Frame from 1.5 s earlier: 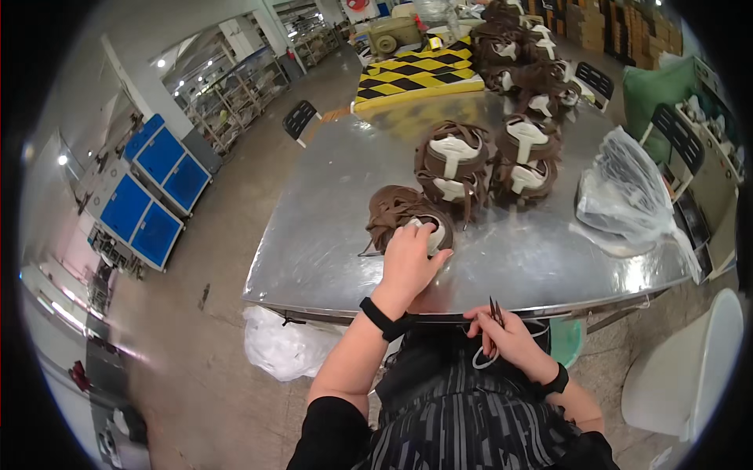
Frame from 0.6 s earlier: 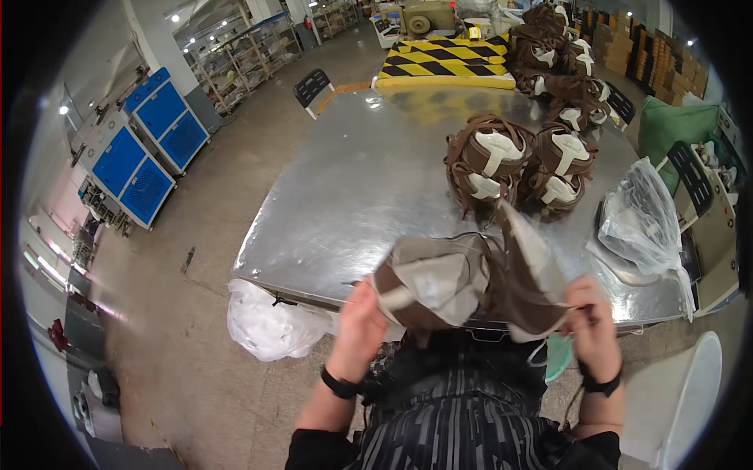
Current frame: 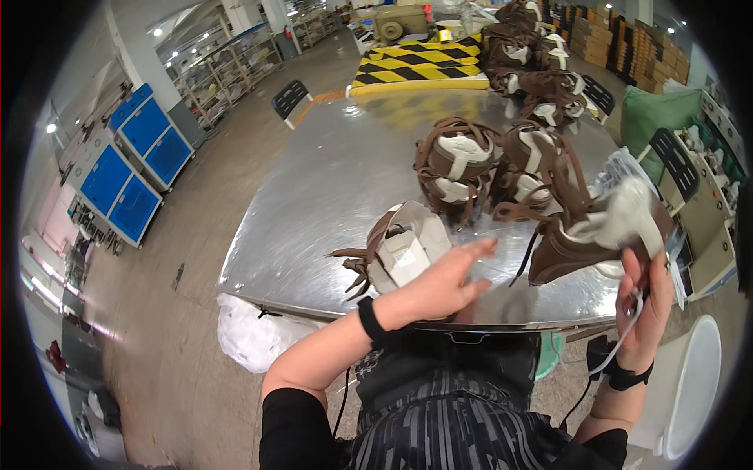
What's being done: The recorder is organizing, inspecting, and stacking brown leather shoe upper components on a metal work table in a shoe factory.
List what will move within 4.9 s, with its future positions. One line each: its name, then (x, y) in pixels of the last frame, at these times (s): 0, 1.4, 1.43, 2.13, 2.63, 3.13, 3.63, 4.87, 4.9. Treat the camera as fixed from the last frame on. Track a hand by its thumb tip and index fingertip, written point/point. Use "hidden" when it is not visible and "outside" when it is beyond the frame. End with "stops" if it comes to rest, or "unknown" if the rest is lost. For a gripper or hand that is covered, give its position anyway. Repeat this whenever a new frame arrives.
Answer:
brown laced shoe upper: (402, 249) (402, 249) (402, 249) (402, 249) (402, 249) (402, 249) (426, 280) (421, 273) (421, 274)
brown laced shoe upper: (598, 229) (546, 241) (546, 241) (546, 241) (546, 241) (546, 241) (553, 237) (522, 291) (525, 289)
black thread snips on white cord: (645, 273) (525, 267) (525, 267) (469, 277) (531, 290) (612, 230) (608, 197) (582, 321) (582, 320)
short white string: hidden hidden hidden (448, 278) (402, 375) (345, 366) hidden hidden hidden
left hand: (481, 273)/(491, 234) (482, 293)/(491, 292) (481, 294)/(489, 293) (436, 271)/(446, 274) (376, 362)/(380, 362) (327, 310)/(340, 295) (419, 220)/(417, 213) (409, 342)/(397, 326) (408, 342)/(397, 324)
right hand: (660, 255)/(646, 244) (526, 283)/(533, 263) (526, 282)/(533, 264) (472, 292)/(480, 283) (524, 305)/(523, 288) (602, 232)/(597, 222) (595, 192)/(596, 194) (561, 326)/(557, 337) (563, 322)/(559, 333)

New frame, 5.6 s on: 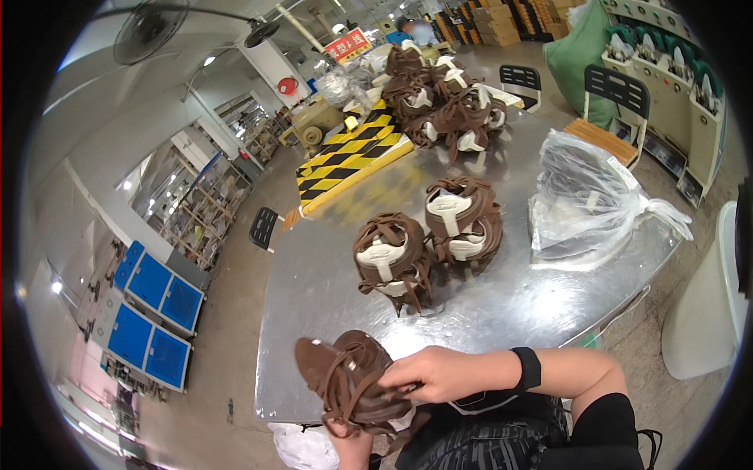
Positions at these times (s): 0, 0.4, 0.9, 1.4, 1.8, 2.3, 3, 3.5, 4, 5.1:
brown laced shoe upper: (367, 349) (367, 349) (367, 349) (367, 349) (367, 349) (367, 349) (296, 325) (450, 203) stops
brown laced shoe upper: (349, 388) (319, 342) (372, 240) (365, 241) (370, 250) (368, 248) (363, 244) stops
black thread snips on white cord: (402, 387) (386, 347) (422, 255) (420, 261) (424, 264) (428, 257) (489, 260) (545, 225) (570, 211) hidden
clear plastic bag: (588, 206) (588, 206) (588, 206) (588, 206) (588, 206) (588, 206) (588, 206) (588, 206) (588, 206) (569, 249)
left hand: (377, 417)/(351, 395) (369, 395)/(350, 378) (382, 261)/(372, 249) (387, 276)/(378, 262) (362, 220)/(351, 238) (347, 242)/(334, 230) (296, 353)/(290, 334) (457, 212)/(448, 194) (473, 338)/(478, 314) (456, 397)/(460, 379)
right hand: (399, 400)/(379, 388) (366, 356)/(352, 350) (410, 251)/(401, 258) (410, 258)/(401, 255) (414, 261)/(404, 265) (418, 261)/(410, 263) (477, 276)/(468, 281) (534, 237)/(516, 241) (553, 218)/(535, 215) (609, 305)/(601, 274)

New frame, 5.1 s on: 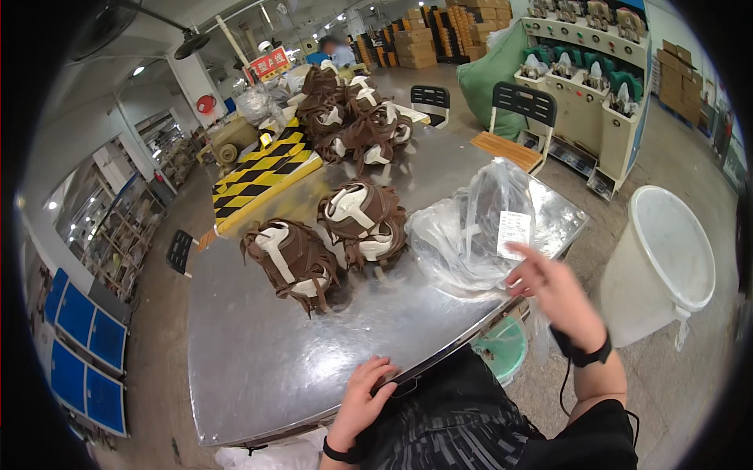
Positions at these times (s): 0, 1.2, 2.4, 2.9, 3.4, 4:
black thread snips on white cord: hidden (528, 299) (534, 227) (500, 210) (522, 241) (518, 246)
clear plastic bag: (476, 229) (456, 268) (465, 286) (451, 285) (443, 302) (442, 288)
left hand: (394, 387)/(393, 368) (467, 292)/(471, 291) (504, 293)/(503, 283) (459, 299)/(463, 297) (393, 281)/(402, 279) (486, 318)/(488, 277)
right hand: (523, 273)/(511, 249) (509, 299)/(503, 277) (521, 230)/(533, 218) (502, 217)/(503, 213) (511, 263)/(506, 231) (499, 256)/(499, 242)

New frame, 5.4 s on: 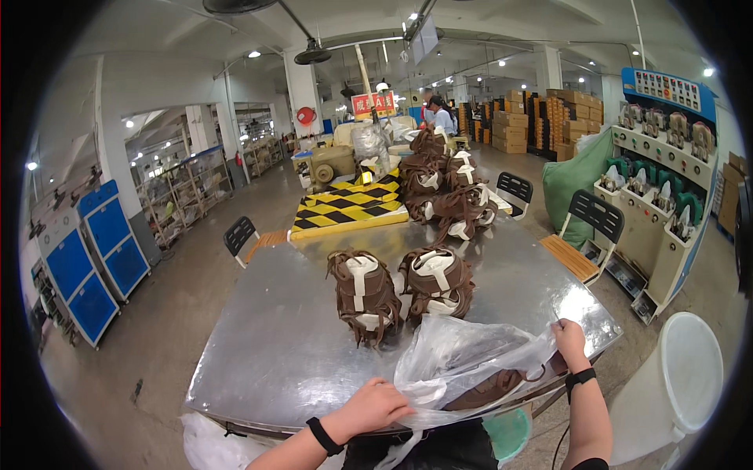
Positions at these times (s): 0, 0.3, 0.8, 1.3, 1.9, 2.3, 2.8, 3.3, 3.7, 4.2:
black thread snips on white cord: (559, 322) (561, 332) (548, 332) (530, 332) (526, 374) (460, 420) (448, 344) (519, 413) (494, 417) (466, 420)
clear plastic bag: (471, 364) (464, 367) (467, 366) (451, 354) (441, 371) (390, 402) (393, 404) (408, 415) stops
brown laced shoe upper: (492, 388) (483, 394) (461, 397) (476, 382) (449, 418) (399, 462) (434, 436) (416, 467) (411, 462) (437, 463)
left hand: (409, 411)/(403, 408) (385, 421)/(371, 419) (413, 410)/(395, 376) (414, 378)/(417, 375) (398, 393)/(404, 386) (364, 409)/(359, 385) (382, 418)/(391, 407) (366, 392)/(378, 400) (362, 381)/(378, 395) (377, 409)/(397, 422)
right hand: (554, 326)/(558, 328) (558, 334)/(563, 336) (566, 383)/(566, 369) (517, 335)/(511, 324) (512, 371)/(506, 360) (453, 419)/(443, 409) (435, 355)/(437, 353) (495, 402)/(492, 399) (462, 467)/(453, 468) (466, 427)/(448, 403)

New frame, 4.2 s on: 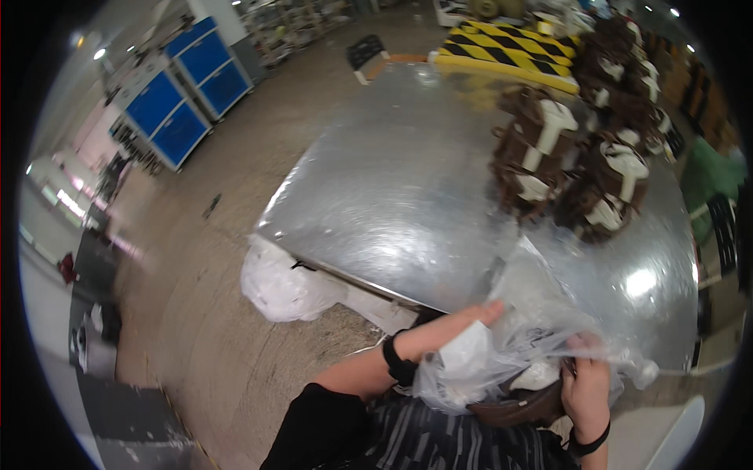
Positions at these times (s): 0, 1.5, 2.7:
clear plastic bag: (524, 329) (501, 345) (429, 274)
brown laced shoe upper: (520, 402) (505, 423) (683, 325)
left hand: (497, 306)/(501, 324) (475, 322)/(488, 347) (312, 228)/(328, 208)
right hand: (563, 373)/(568, 337) (531, 384)/(532, 364) (684, 357)/(685, 339)

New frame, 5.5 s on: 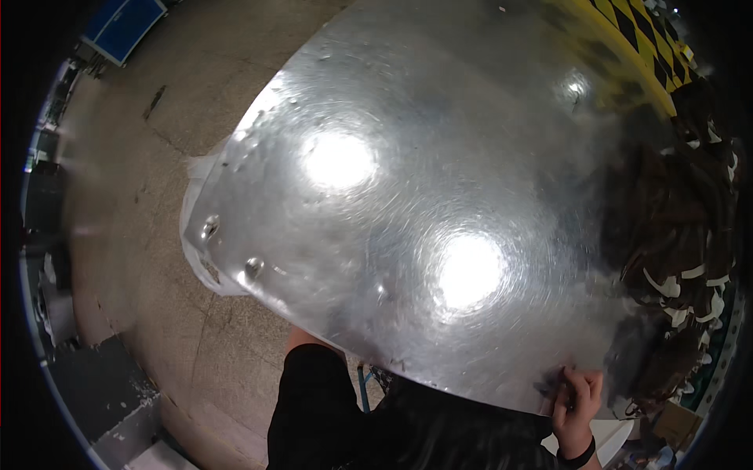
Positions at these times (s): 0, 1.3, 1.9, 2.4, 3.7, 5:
black thread snips on white cord: (567, 390) hidden (644, 402) (639, 414) (620, 426) (622, 422)
brown laced shoe upper: hidden (667, 381) (663, 384) (645, 399) (578, 321) (564, 378)
brown laced shoe upper: hidden hidden hidden (651, 384) (628, 380) (634, 374)
left hand: (361, 224)/(370, 218) (449, 410)/(445, 385) (611, 431)/(622, 417) (608, 408)/(616, 386) (543, 363)/(540, 304) (499, 434)/(512, 398)
right hand: (568, 390)/(568, 373) (590, 427)/(604, 418) (643, 401)/(648, 393) (635, 412)/(644, 399) (620, 420)/(621, 417) (619, 417)/(620, 401)

